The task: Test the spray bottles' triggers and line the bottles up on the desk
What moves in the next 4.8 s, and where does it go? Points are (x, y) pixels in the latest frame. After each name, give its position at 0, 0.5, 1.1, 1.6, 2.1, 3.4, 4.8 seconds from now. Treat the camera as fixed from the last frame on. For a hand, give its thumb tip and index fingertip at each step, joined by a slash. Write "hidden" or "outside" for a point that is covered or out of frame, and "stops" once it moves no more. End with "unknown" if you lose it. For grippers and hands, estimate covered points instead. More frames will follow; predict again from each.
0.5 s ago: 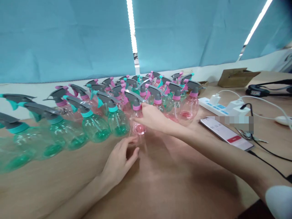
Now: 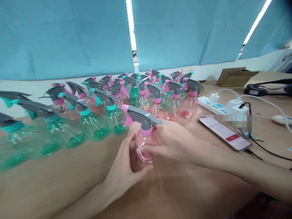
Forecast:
pink spray bottle with grey trigger head: (146, 141) (148, 158) (150, 157) (155, 135) (154, 135) (155, 139) (154, 139)
right hand: (140, 148)/(145, 141) (134, 154)/(132, 130) (132, 150)/(137, 156) (147, 124)/(152, 126) (146, 123)/(144, 122) (145, 128)/(141, 120) (148, 129)/(147, 125)

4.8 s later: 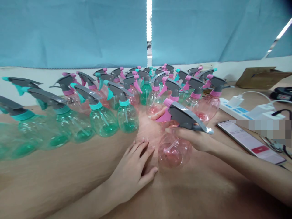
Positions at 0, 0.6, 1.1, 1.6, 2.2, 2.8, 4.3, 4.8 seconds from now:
right hand: (166, 130)/(165, 125) (172, 134)/(167, 132) (175, 132)/(187, 131) unknown

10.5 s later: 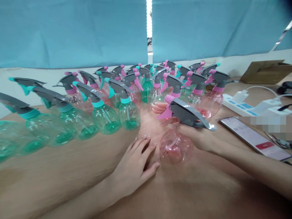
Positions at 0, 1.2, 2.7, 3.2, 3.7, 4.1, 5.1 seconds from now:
pink spray bottle with grey trigger head: (177, 139) (177, 139) hidden (177, 137) (178, 139) (176, 141) (168, 130)
right hand: (172, 127)/(176, 130) (173, 126)/(171, 126) unknown

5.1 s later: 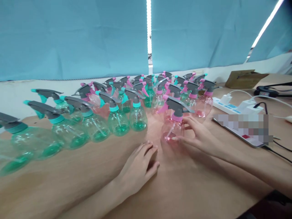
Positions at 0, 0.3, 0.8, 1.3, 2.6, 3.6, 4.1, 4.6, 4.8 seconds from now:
pink spray bottle with grey trigger head: (174, 126) (163, 118) (157, 112) stops
pink spray bottle with grey trigger head: (176, 97) (176, 97) (176, 97) (176, 97) (176, 97) (189, 118) (207, 139) (212, 144) (215, 138)
left hand: (157, 162)/(158, 149) (157, 162)/(158, 149) (156, 163)/(157, 149) (156, 162)/(158, 149) (156, 160)/(158, 148) (172, 143)/(170, 132) (197, 155)/(185, 127) (207, 167)/(196, 130) (208, 169)/(194, 131)
right hand: (176, 138)/(176, 121) (165, 125)/(166, 111) (158, 119)/(161, 106) (157, 116)/(160, 105) (182, 106)/(185, 102) (183, 118)/(187, 114) (201, 142)/(198, 131) unknown

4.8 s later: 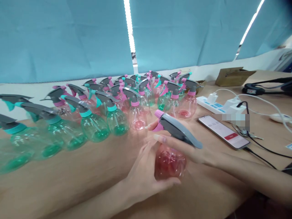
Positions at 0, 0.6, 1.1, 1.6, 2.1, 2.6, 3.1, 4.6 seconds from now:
pink spray bottle with grey trigger head: (171, 155) (155, 133) (151, 133) stops
left hand: (180, 182)/(168, 139) (146, 161)/(145, 142) (145, 161)/(146, 144) stops
right hand: (156, 136)/(151, 133) (148, 119)/(152, 121) (148, 121)/(158, 123) (150, 121)/(152, 124) (148, 123)/(149, 125) (148, 124)/(144, 124) (147, 122)/(150, 123) (149, 123)/(158, 125)

